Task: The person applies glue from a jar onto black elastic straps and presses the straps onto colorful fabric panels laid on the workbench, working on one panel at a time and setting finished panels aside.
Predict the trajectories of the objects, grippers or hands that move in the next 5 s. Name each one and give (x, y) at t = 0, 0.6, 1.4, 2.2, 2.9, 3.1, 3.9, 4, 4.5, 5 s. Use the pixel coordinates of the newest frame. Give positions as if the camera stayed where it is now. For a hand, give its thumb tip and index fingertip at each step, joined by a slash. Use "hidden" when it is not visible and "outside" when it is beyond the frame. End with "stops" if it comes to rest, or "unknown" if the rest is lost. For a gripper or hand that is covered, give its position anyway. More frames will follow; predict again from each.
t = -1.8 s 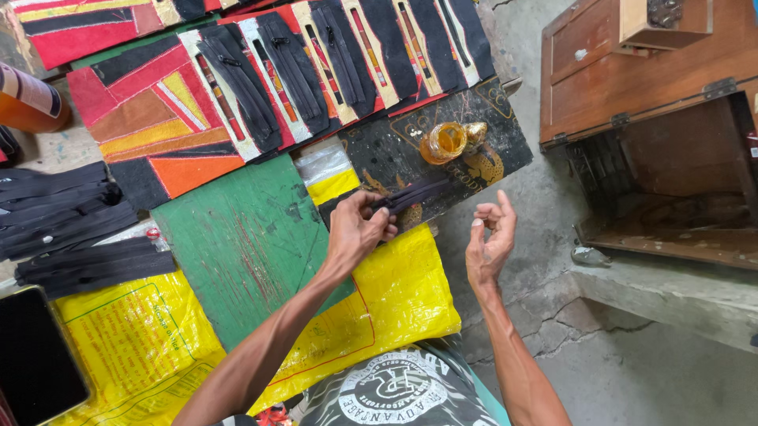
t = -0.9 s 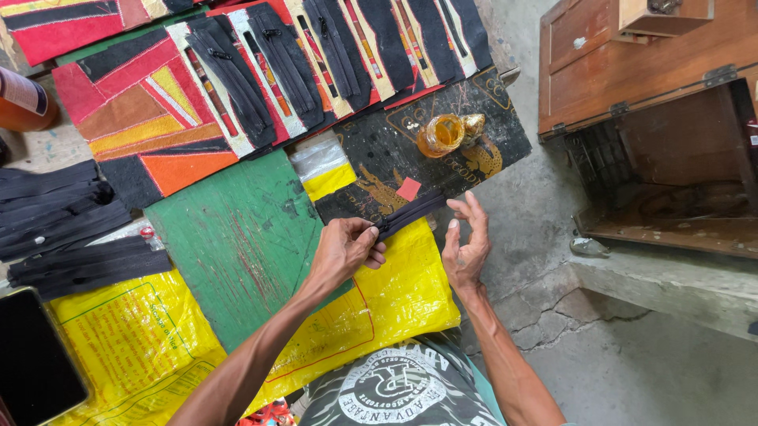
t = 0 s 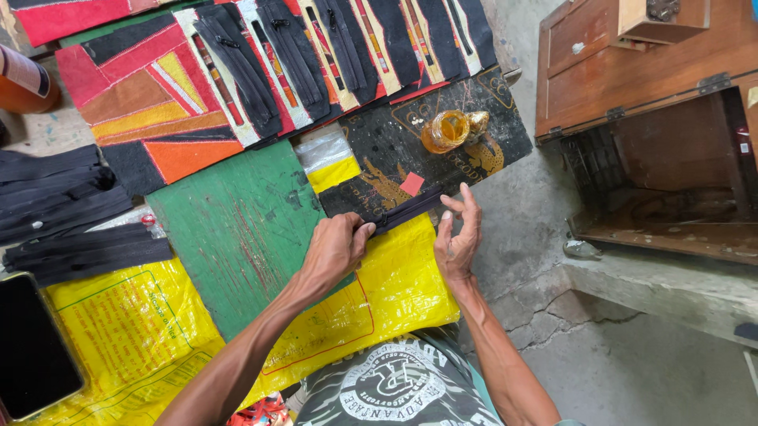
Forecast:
left hand: (372, 225)/(361, 240) (375, 225)/(358, 238) (376, 225)/(360, 236) (377, 210)/(362, 197) (369, 233)/(389, 218) (369, 233)/(389, 219) (369, 234)/(389, 218) stops
right hand: (447, 211)/(465, 180) (417, 205)/(464, 173) (391, 226)/(449, 176) (374, 236)/(431, 177) (444, 202)/(474, 160) (481, 160)/(462, 133) (489, 161)/(470, 133) (488, 165)/(469, 134) (518, 203)/(517, 188) (447, 252)/(447, 197)

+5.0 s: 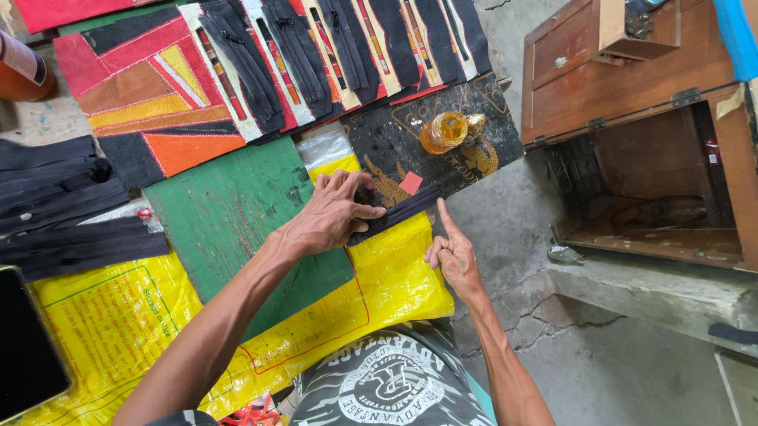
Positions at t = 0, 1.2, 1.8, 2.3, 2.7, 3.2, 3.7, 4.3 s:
right hand: (441, 253)/(441, 200) (412, 263)/(389, 229) (405, 272)/(381, 232) (409, 267)/(389, 226) (401, 273)/(375, 232) (424, 251)/(409, 217) (485, 154)/(463, 140) (440, 224)/(425, 216)

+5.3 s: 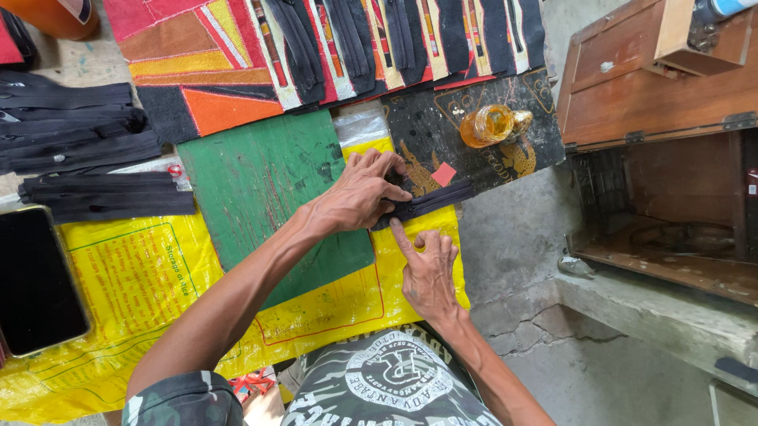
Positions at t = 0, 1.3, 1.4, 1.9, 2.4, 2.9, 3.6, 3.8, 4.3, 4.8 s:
right hand: (414, 264)/(393, 222) (423, 258)/(404, 223) (423, 256)/(405, 223) (459, 225)/(441, 205) (512, 152)/(492, 138) (477, 215)/(465, 194) (481, 224)/(465, 192) (484, 229)/(466, 199) (482, 230)/(466, 196) (477, 235)/(465, 200)

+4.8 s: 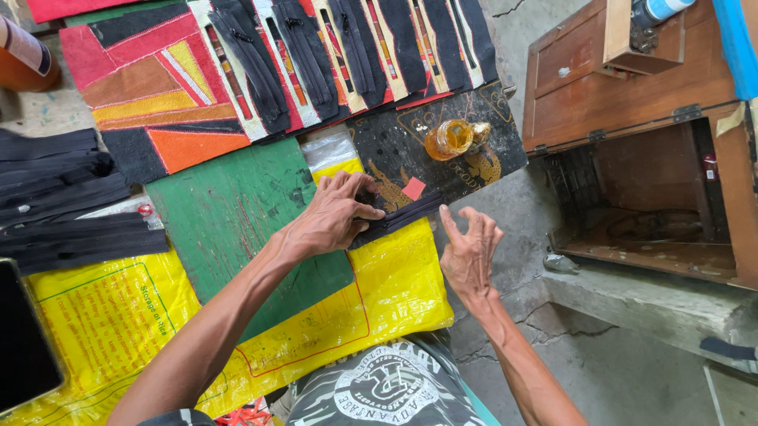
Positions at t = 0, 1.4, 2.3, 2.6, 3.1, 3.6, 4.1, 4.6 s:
left hand: (364, 233)/(385, 219) (360, 231)/(367, 218) (355, 241)/(360, 228) (364, 237)/(367, 225) (347, 192)/(342, 166) (362, 240)/(362, 231) (365, 242)/(365, 227) (356, 245)/(398, 227)
right hand: (458, 242)/(442, 209) (464, 213)/(452, 187) (408, 235)/(404, 190) (406, 222)/(410, 181) (413, 212)/(437, 167) (419, 209)/(444, 176) (425, 208)/(451, 175) (431, 205)/(458, 172)

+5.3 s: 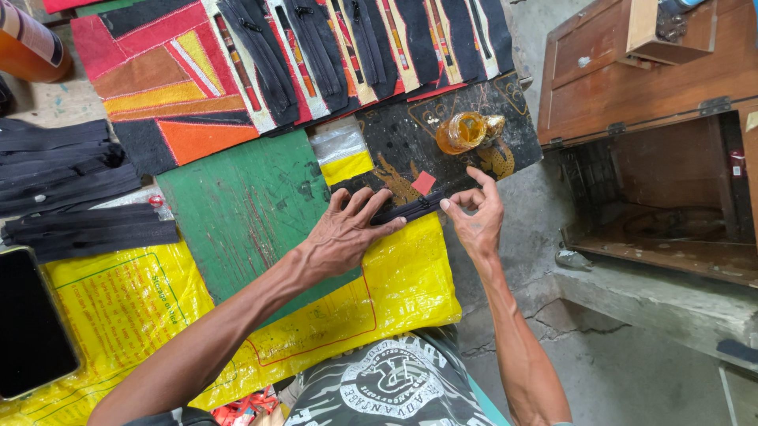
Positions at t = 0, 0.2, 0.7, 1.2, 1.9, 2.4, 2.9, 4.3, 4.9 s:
left hand: (366, 243)/(403, 221) (364, 244)/(403, 221) (363, 244)/(404, 221) (360, 246)/(404, 223) (358, 244)/(402, 221) (358, 244)/(401, 222) (355, 247)/(400, 223) (400, 242)/(414, 228) (374, 249)/(392, 234)
right hand: (442, 201)/(469, 167) (442, 200)/(466, 168) (429, 212)/(465, 183) (426, 209)/(464, 180) (485, 175)/(511, 141) (488, 161)/(464, 137) (500, 164)/(483, 137) (438, 252)/(450, 205) (433, 259)/(434, 207)

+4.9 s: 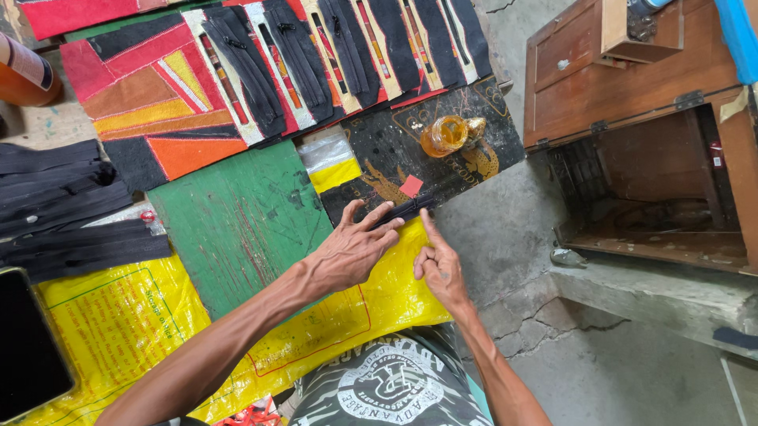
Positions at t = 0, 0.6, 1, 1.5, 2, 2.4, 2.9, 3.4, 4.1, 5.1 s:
left hand: (369, 255)/(386, 239) (349, 229)/(355, 216) (350, 226)/(352, 209) (351, 227)/(352, 207) (355, 228)/(354, 206) (355, 228)/(353, 204) (353, 230)/(351, 208) stops
right hand: (427, 262)/(425, 211) (412, 268)/(396, 224) (406, 277)/(378, 234) (395, 282)/(367, 241) (393, 281)/(366, 237) (395, 278)/(368, 238) (388, 284)/(364, 242) (482, 159)/(464, 143) (453, 225)/(434, 205) (459, 234)/(441, 205)

